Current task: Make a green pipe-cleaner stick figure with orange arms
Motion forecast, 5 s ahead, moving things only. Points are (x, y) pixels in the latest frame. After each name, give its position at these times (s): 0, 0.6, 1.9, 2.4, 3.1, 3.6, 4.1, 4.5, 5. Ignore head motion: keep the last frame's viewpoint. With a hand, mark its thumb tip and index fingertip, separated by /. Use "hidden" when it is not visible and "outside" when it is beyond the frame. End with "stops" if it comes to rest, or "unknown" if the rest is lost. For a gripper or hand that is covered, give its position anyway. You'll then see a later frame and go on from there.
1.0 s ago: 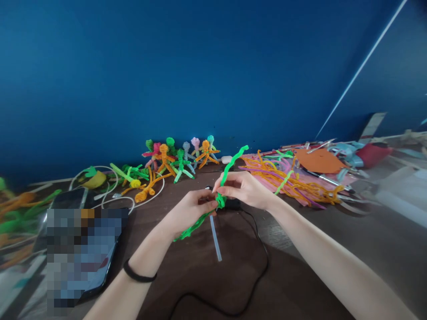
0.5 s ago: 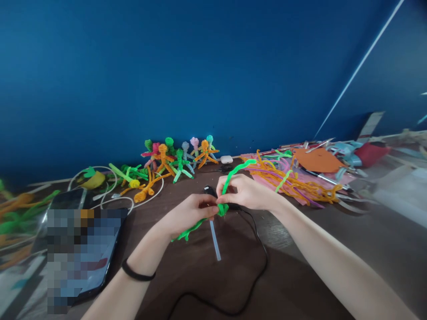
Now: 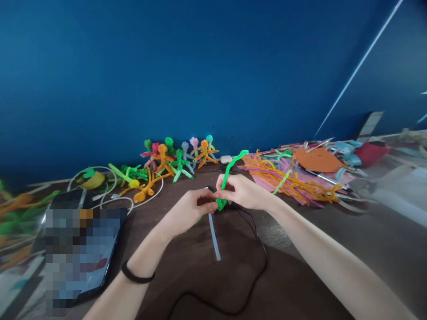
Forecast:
green pipe-cleaner figure: (221, 203) (216, 198) (216, 204) (213, 196) (215, 196) (212, 192) (204, 187) (200, 183) (195, 184)
black hot glue gun: (228, 205) (228, 205) (228, 205) (228, 205) (228, 205) (228, 205) (228, 205) (214, 201) (229, 168)
left hand: (219, 205)/(220, 205) (215, 203)/(214, 200) (217, 207)/(220, 208) (219, 203)/(213, 197) (218, 194)/(214, 201) (215, 195)/(212, 196) (209, 191)/(208, 189) (202, 187)/(198, 187) (195, 189)/(192, 188)
right hand: (214, 195)/(221, 195) (210, 192)/(219, 193) (207, 199)/(217, 199) (211, 187)/(218, 190) (211, 188)/(218, 190) (211, 185)/(217, 189) (212, 190)/(214, 185) (223, 210)/(216, 199) (230, 180)/(229, 179)

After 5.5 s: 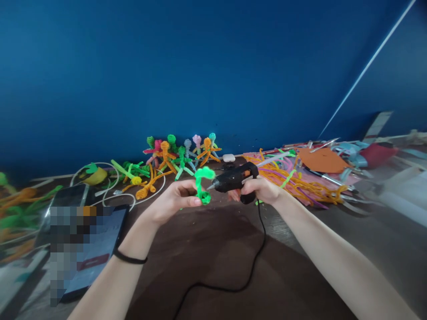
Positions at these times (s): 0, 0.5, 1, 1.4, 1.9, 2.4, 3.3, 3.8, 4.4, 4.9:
green pipe-cleaner figure: (204, 196) (206, 199) (207, 200) (206, 199) (207, 196) (210, 194) (215, 194) (215, 193) (215, 188) (210, 183)
black hot glue gun: (236, 179) (234, 182) (236, 182) (240, 177) (227, 188) (227, 194) (234, 201) stops
left hand: (204, 202)/(203, 198) (205, 203)/(203, 201) (206, 204)/(203, 201) (205, 204)/(204, 200) (205, 200)/(203, 198) (209, 198)/(203, 200) (217, 200)/(212, 199) (217, 200)/(214, 194) (217, 194)/(218, 183) (210, 186)/(210, 179)
right hand: (244, 193)/(241, 198) (242, 195)/(245, 201) (244, 196)/(243, 202) (247, 191)/(239, 196) (223, 180)/(228, 203) (223, 189)/(234, 198) (221, 184)/(227, 183) (219, 187)/(229, 187) (219, 184)/(229, 186) (219, 187)/(224, 187)

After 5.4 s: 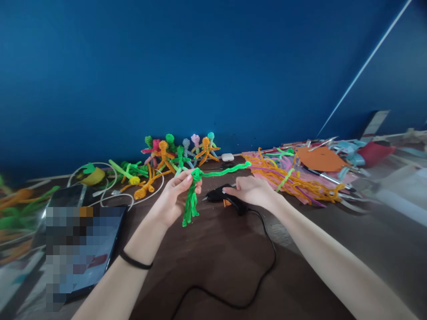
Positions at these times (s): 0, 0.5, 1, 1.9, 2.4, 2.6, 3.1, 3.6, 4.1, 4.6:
green pipe-cleaner figure: (195, 178) (182, 172) (184, 170) (190, 173) (190, 173) (190, 173) (181, 169) (189, 170) (198, 175) (203, 180)
black hot glue gun: (225, 195) (224, 179) (226, 168) (226, 168) (226, 168) (226, 168) (226, 171) (225, 185) (235, 198) (235, 198)
left hand: (193, 178)/(196, 174) (181, 170)/(181, 170) (183, 169)/(184, 169) (192, 173)/(192, 170) (192, 172)/(191, 170) (192, 172)/(192, 169) (181, 166)/(180, 164) (189, 169)/(188, 168) (199, 175)/(198, 173) (204, 179)/(200, 181)
right hand: (224, 189)/(239, 194) (227, 187)/(228, 188) (227, 184)/(225, 187) (224, 186)/(233, 191) (224, 184)/(235, 192) (224, 185)/(232, 191) (222, 179)/(221, 185) (221, 188)/(235, 198) (221, 178)/(220, 170) (220, 185)/(220, 182)

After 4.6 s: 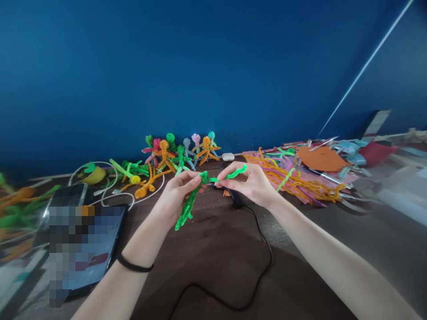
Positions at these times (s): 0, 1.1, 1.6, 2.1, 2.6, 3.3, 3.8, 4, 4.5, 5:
green pipe-cleaner figure: (204, 179) (216, 191) (221, 194) (220, 190) (220, 189) (215, 185) (204, 178) (198, 175) (194, 174) (199, 177)
black hot glue gun: (232, 193) (232, 193) (232, 193) (232, 193) (232, 193) (232, 193) (227, 185) (226, 166) (236, 158) (231, 166)
left hand: (205, 178)/(201, 180) (217, 195)/(215, 197) (222, 197)/(221, 198) (224, 195)/(222, 196) (222, 192)/(220, 195) (217, 188)/(214, 191) (204, 184)/(202, 181) (199, 180)/(197, 178) (198, 181)/(193, 177) (202, 182)/(197, 174)
right hand: (221, 184)/(221, 181) (219, 193)/(220, 190) (219, 189)/(223, 187) (217, 187)/(225, 182) (218, 183)/(228, 184) (221, 179)/(227, 185) (227, 194)/(233, 194) (224, 179)/(226, 178) (236, 175)/(233, 175) (232, 182)/(238, 190)

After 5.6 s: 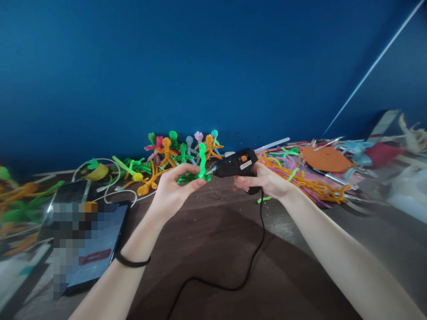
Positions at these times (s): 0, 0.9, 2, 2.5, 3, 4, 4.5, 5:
green pipe-cleaner figure: (204, 176) (204, 177) (205, 177) (204, 175) (208, 176) (216, 187) (215, 185) (213, 183)
black hot glue gun: (237, 164) (238, 163) (238, 164) (234, 168) (222, 187) (225, 190) stops
left hand: (206, 182)/(201, 175) (207, 183)/(201, 176) (206, 181)/(203, 176) (206, 180)/(201, 175) (209, 182)/(206, 177) (217, 190)/(215, 189) (217, 188)/(214, 185) (215, 188)/(213, 182)
right hand: (237, 181)/(247, 187) (239, 181)/(249, 188) (237, 182)/(244, 183) (231, 179)/(231, 182) (222, 191)/(234, 198) (228, 181)/(220, 185) (228, 180)/(221, 184) (224, 183)/(221, 184)

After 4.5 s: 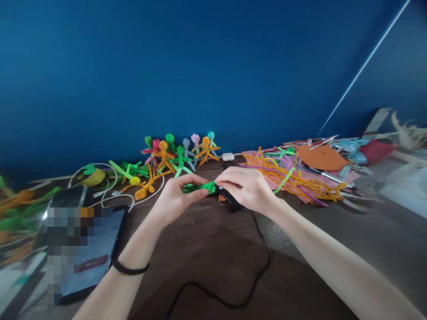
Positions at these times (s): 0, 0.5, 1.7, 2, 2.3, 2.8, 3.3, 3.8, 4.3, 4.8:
green pipe-cleaner figure: (209, 188) (207, 186) (200, 177) (200, 176) (201, 176) (196, 173) (201, 176) (207, 184) (211, 188) (214, 192)
left hand: (211, 191)/(209, 187) (209, 190)/(207, 185) (202, 181)/(201, 175) (200, 180)/(201, 172) (202, 179)/(202, 174) (197, 175)/(197, 171) (202, 180)/(201, 176) (209, 187)/(210, 183) (213, 192)/(215, 187) (218, 195)/(219, 193)
right hand: (221, 182)/(215, 187) (217, 185)/(215, 187) (216, 186)/(206, 179) (218, 182)/(207, 181) (218, 183)/(211, 183) (217, 186)/(212, 179) (218, 188)/(213, 191) (217, 187)/(215, 192) (218, 186)/(220, 190) (220, 187)/(212, 190)

